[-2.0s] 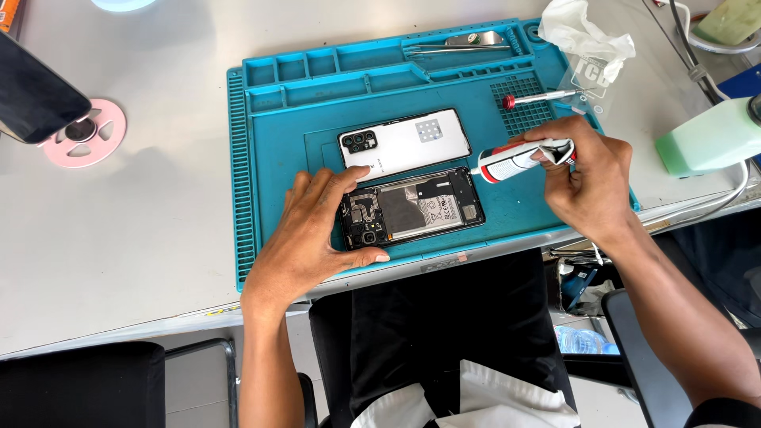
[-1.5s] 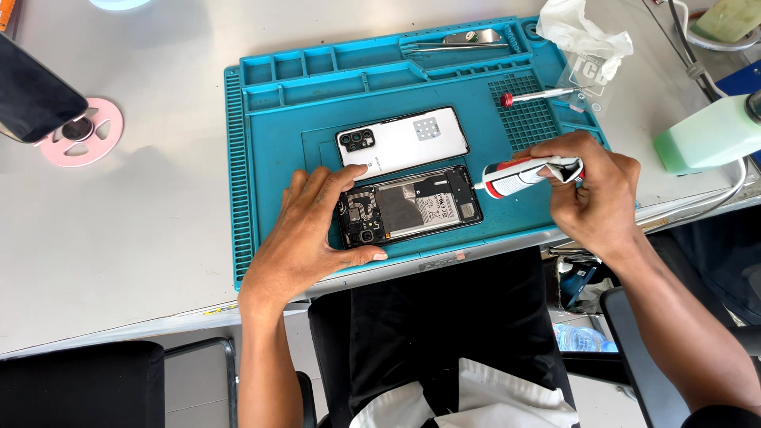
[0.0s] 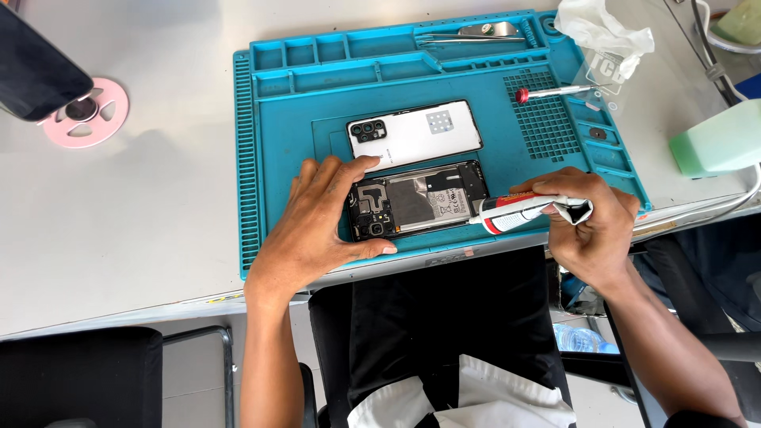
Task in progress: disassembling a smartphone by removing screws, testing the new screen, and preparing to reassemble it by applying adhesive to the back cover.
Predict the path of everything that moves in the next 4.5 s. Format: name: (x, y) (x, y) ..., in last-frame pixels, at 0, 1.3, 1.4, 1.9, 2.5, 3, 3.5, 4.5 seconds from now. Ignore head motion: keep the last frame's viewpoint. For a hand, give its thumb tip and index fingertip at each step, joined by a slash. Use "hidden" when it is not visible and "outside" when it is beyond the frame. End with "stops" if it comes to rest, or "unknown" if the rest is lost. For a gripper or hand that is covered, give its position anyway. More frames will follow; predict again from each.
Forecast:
white and red adhesive tube: (529, 210) (449, 221) (442, 223) (412, 226) (389, 219) (384, 204) (377, 189) (380, 165)
left hand: (395, 249)/(377, 165) (374, 266)/(360, 169) (367, 267)/(357, 172) (353, 267)/(344, 176) (341, 272)/(333, 182) (342, 272)/(331, 179) (342, 269)/(331, 176) (345, 268)/(331, 172)
right hand: (549, 197)/(541, 190) (466, 206)/(455, 200) (458, 207)/(448, 202) (423, 210)/(415, 203) (406, 199)/(390, 196) (401, 187)/(383, 180) (421, 188)/(374, 167) (429, 170)/(380, 148)

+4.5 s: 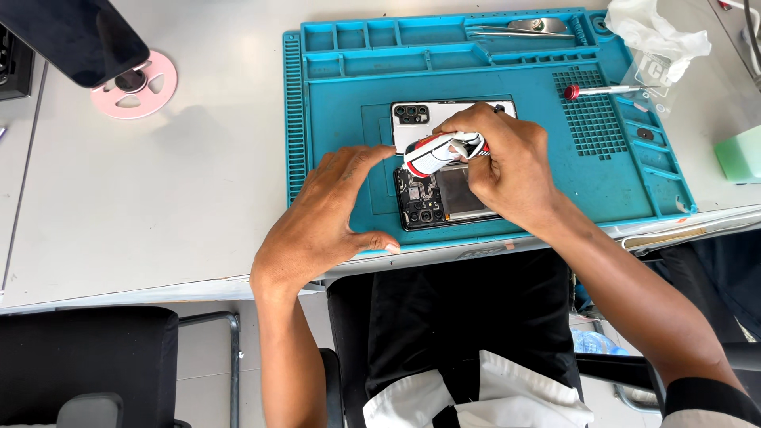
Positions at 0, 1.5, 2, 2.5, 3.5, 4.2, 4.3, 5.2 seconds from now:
white and red adhesive tube: (442, 150) (530, 144) (560, 142) (589, 141) (101, 215) (149, 163) (166, 169) (147, 192)
white phone back cover: (452, 118) (452, 118) (452, 118) (452, 118) (452, 118) (452, 118) (452, 118) (444, 148)
left hand: (403, 251)/(395, 154) (409, 250)/(404, 161) (412, 251)/(405, 160) (415, 249)/(406, 158) (136, 176)/(97, 173) (180, 158)/(121, 116) (197, 168)/(150, 126) (452, 203)/(414, 151)
right hand: (491, 157)/(446, 132) (564, 148)/(536, 126) (588, 141)/(567, 125) (620, 143)/(605, 126) (495, 51)/(485, 40) (631, 38)/(622, 32) (630, 47)/(622, 40) (499, 159)/(493, 162)

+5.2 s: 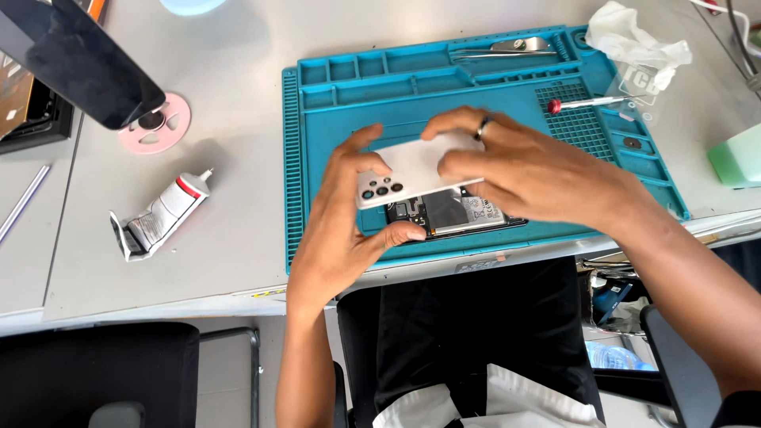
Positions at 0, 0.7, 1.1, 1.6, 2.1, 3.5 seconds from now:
white phone back cover: (426, 166) (453, 205) (454, 205) (453, 204) (451, 206) (463, 208)
left hand: (419, 219)/(383, 173) (370, 220)/(332, 147) (369, 221)/(340, 154) (410, 243)/(402, 195) (415, 245)/(410, 205) (451, 226)/(457, 211)
right hand: (472, 176)/(463, 179) (480, 242)/(445, 218) (477, 244)/(443, 218) (478, 244)/(442, 219) (483, 247)/(445, 221) (518, 229)/(498, 205)

